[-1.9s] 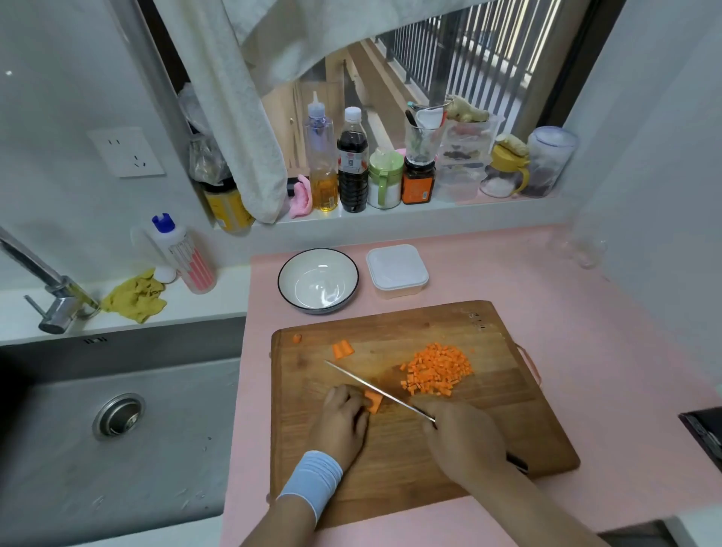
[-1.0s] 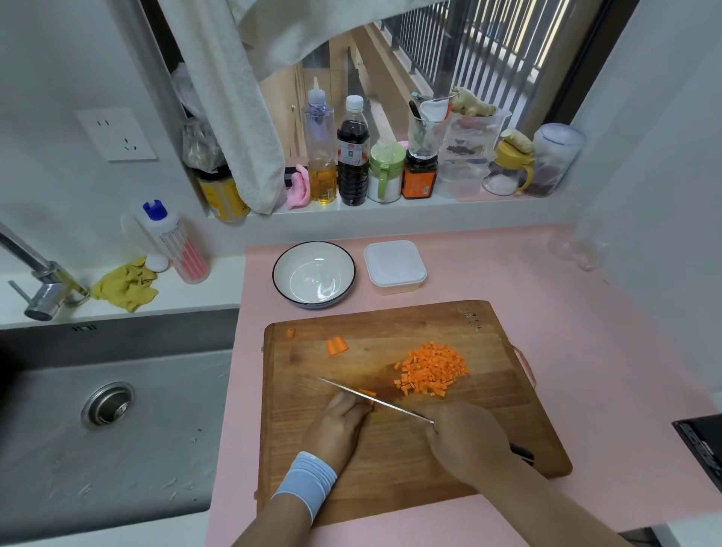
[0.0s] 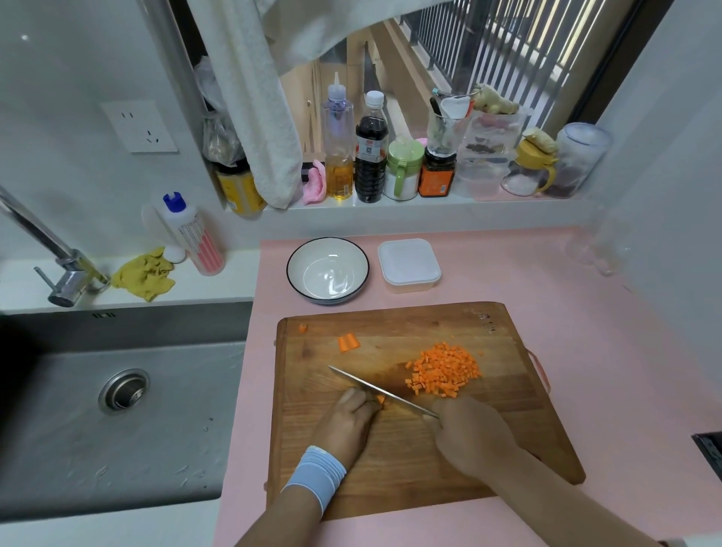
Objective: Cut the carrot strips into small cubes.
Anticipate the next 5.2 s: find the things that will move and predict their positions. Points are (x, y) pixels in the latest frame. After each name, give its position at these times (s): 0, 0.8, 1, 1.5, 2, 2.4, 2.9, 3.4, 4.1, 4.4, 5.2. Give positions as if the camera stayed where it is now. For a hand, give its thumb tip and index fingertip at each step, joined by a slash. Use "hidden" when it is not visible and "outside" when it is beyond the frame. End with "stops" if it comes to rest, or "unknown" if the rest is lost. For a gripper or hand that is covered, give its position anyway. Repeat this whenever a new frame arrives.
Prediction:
steel cleaver with dark handle: (389, 395) (383, 392) (382, 393) (375, 390) (376, 389) (379, 394) (371, 387) (395, 359) (396, 390) (386, 410) (404, 376)
bunch of carrot strips: (379, 399) (380, 401) (379, 403) (378, 404) (377, 404) (376, 402) (375, 399) (373, 397) (381, 404) (390, 386) (381, 400)
left hand: (372, 410)/(380, 405) (373, 410)/(379, 408) (373, 410)/(379, 408) (372, 410)/(380, 408) (374, 410)/(377, 412) (376, 411)/(378, 410) (377, 410)/(379, 412) (364, 405)/(373, 388) (299, 343)/(311, 337) (385, 385)/(389, 381) (375, 389)/(377, 388)
right hand: (427, 412)/(432, 427) (415, 409)/(422, 425) (413, 409)/(421, 424) (407, 412)/(416, 426) (407, 407)/(414, 426) (408, 414)/(418, 428) (402, 411)/(409, 427) (421, 385)/(432, 406) (461, 431)/(442, 418) (456, 424)/(437, 424) (430, 398)/(430, 413)

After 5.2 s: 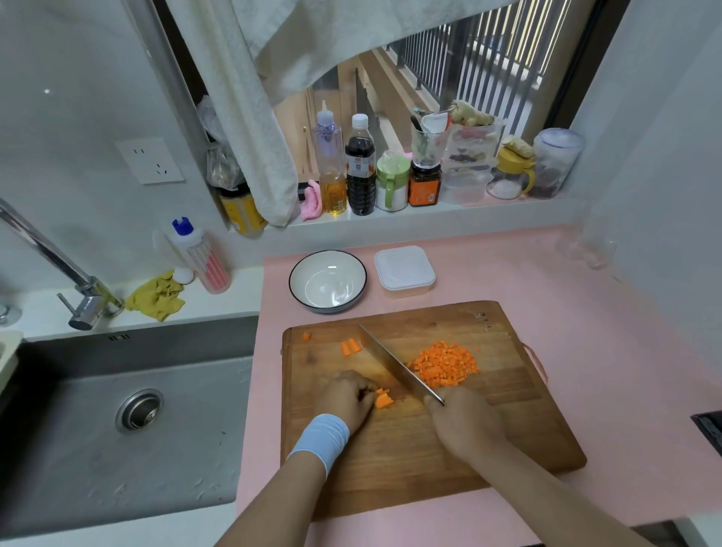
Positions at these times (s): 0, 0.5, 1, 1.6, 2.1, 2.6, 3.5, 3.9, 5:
steel cleaver with dark handle: (403, 373) (396, 385) (390, 386) (386, 392) (385, 386) (380, 385) (381, 396) (373, 383) (375, 382)
left hand: (377, 389)/(379, 388) (365, 399)/(377, 380) (380, 413)/(383, 408) (381, 411)/(380, 414) (380, 408)/(379, 414) (381, 408)/(380, 415) (379, 407)/(381, 411) (378, 410)/(379, 413) (378, 413)/(380, 412)
right hand: (428, 392)/(430, 407) (422, 406)/(427, 432) (416, 410)/(422, 436) (411, 414)/(408, 411) (411, 417)/(408, 425) (405, 408)/(406, 419) (407, 427)/(407, 444) (396, 413)/(396, 429) (400, 407)/(406, 426)

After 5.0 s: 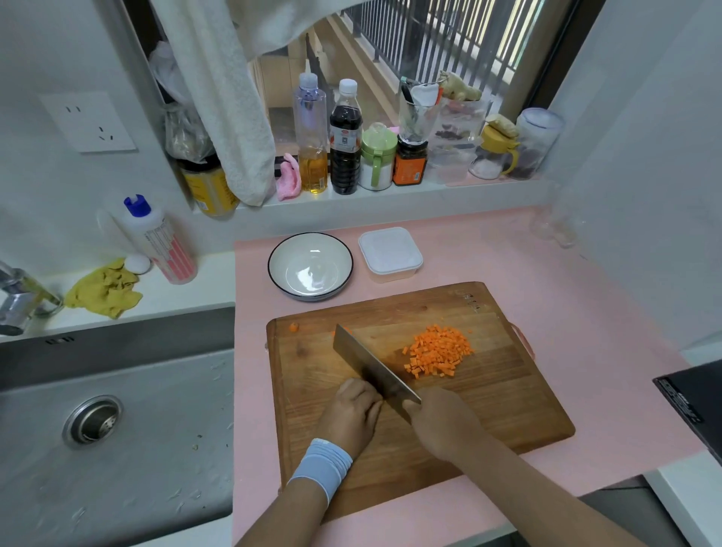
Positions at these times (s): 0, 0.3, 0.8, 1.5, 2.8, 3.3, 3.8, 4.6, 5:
steel cleaver with dark handle: (378, 372) (384, 373) (429, 337) (428, 346) (414, 335) (385, 360) (378, 380) (376, 368) (381, 381)
bunch of carrot strips: hidden (376, 394) (421, 365) (413, 367) (413, 367) hidden hidden hidden hidden
bunch of carrot slices: (342, 335) (342, 335) (342, 335) (342, 335) (349, 343) (373, 379) (373, 376) (374, 379) (374, 384)
left hand: (379, 403)/(382, 402) (376, 400)/(371, 381) (412, 364)/(409, 354) (357, 356)/(374, 354) (347, 343)/(354, 339) (371, 386)/(370, 379) (375, 389)/(379, 383) stops
right hand: (406, 397)/(413, 415) (413, 393)/(417, 411) (458, 355)/(465, 376) (482, 348)/(466, 349) (444, 353)/(438, 361) (415, 380)/(407, 385) (411, 394)/(397, 374) (408, 392)/(403, 402) (412, 399)/(407, 401)

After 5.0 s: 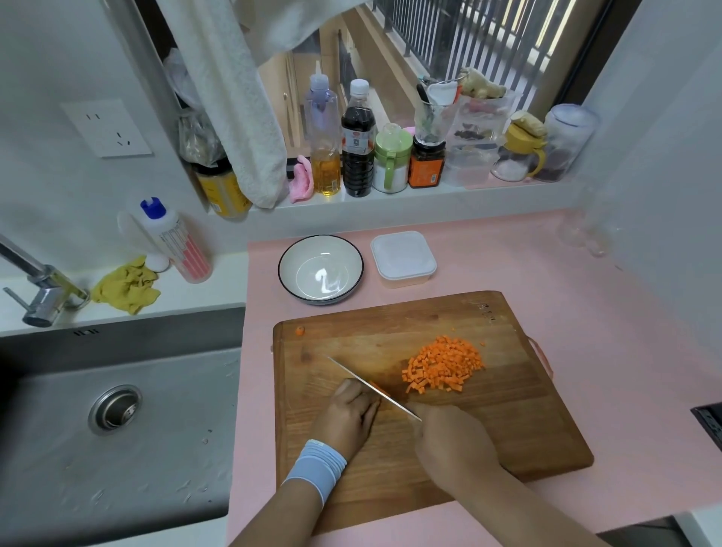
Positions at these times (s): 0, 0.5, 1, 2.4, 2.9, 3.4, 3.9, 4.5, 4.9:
steel cleaver with dark handle: (381, 392) (372, 382) (373, 386) (370, 387) (366, 380) (372, 381) (393, 356) (379, 391) (399, 367)
left hand: (376, 398)/(380, 397) (376, 399)/(378, 400) (374, 399)/(374, 403) (372, 403)/(375, 404) (361, 402)/(363, 401) (368, 403)/(370, 405) (378, 404)/(381, 386) (380, 366)/(382, 362) (329, 339)/(326, 349)
right hand: (412, 414)/(407, 416) (406, 411)/(399, 421) (405, 413)/(400, 424) (404, 419)/(403, 430) (394, 406)/(395, 417) (400, 406)/(404, 428) (424, 375)/(431, 398) (465, 424)/(431, 405) (448, 381)/(435, 389)

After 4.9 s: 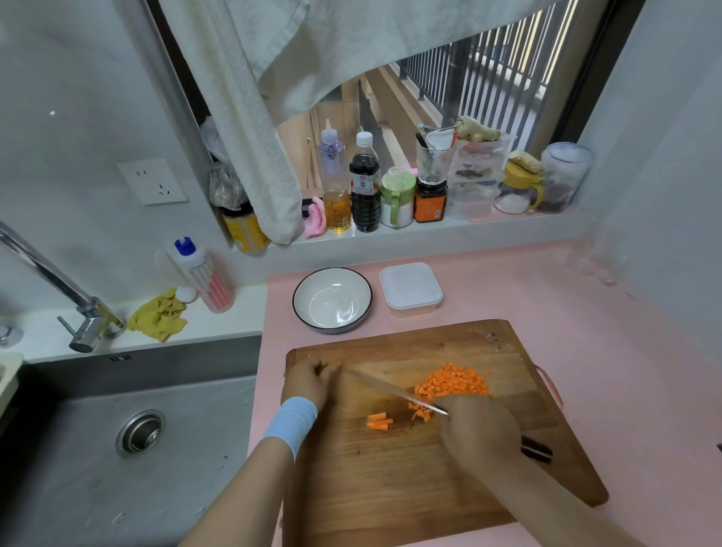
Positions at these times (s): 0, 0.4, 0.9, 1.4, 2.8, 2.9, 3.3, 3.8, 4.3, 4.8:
steel cleaver with dark handle: (402, 394) (400, 388) (393, 402) (386, 404) (385, 412) (386, 410) (380, 396) (383, 420) (378, 405) (376, 402)
left hand: (337, 365)/(334, 375) (380, 404)/(384, 399) (378, 437)/(380, 410) (374, 439)/(379, 424) (380, 437)/(379, 440) (381, 436)/(379, 441) (381, 438)/(380, 442) (378, 440)/(375, 444) (380, 439)/(381, 440) (376, 438)/(379, 439)
right hand: (449, 408)/(437, 416) (426, 412)/(423, 425) (415, 425)/(413, 446) (407, 430)/(407, 457) (406, 443)/(401, 455) (407, 443)/(403, 461) (400, 427)/(396, 446) (406, 452)/(402, 462) (398, 438)/(394, 452) (395, 433)/(391, 446)

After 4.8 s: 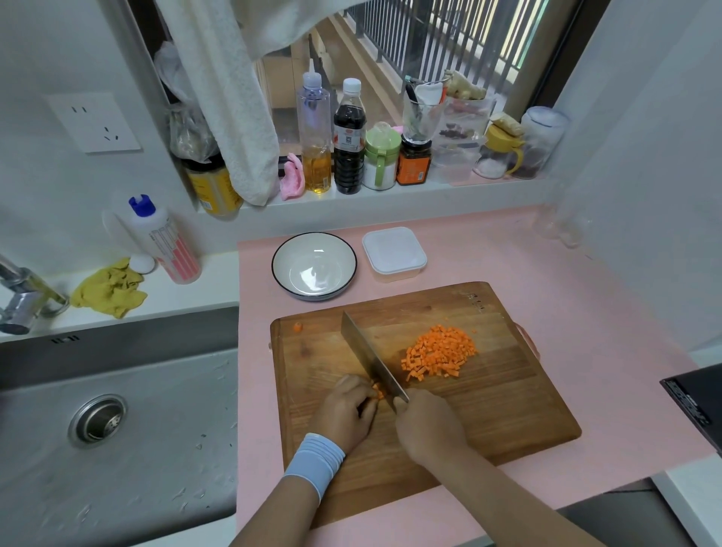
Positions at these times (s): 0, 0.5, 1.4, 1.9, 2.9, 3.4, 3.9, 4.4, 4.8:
steel cleaver with dark handle: (376, 365) (380, 383) (379, 369) (417, 339) (437, 384) (504, 292) (478, 340) (465, 306) (459, 317)
bunch of carrot slices: (379, 391) (377, 394) (374, 398) (412, 372) hidden hidden hidden hidden hidden
left hand: (375, 400)/(378, 400) (375, 401)/(375, 404) (378, 403)/(378, 395) (369, 347)/(379, 348) (399, 351)/(429, 351) (408, 328)/(409, 312) (440, 348)/(425, 330) (419, 303)/(418, 278) (438, 307)/(432, 280)
right hand: (398, 393)/(393, 406) (407, 411)/(404, 429) (403, 394)/(405, 416) (445, 362)/(450, 384) (514, 402)/(500, 393) (529, 317)/(524, 332) (500, 351)/(500, 365) (497, 311)/(499, 322) (476, 314)/(464, 297)

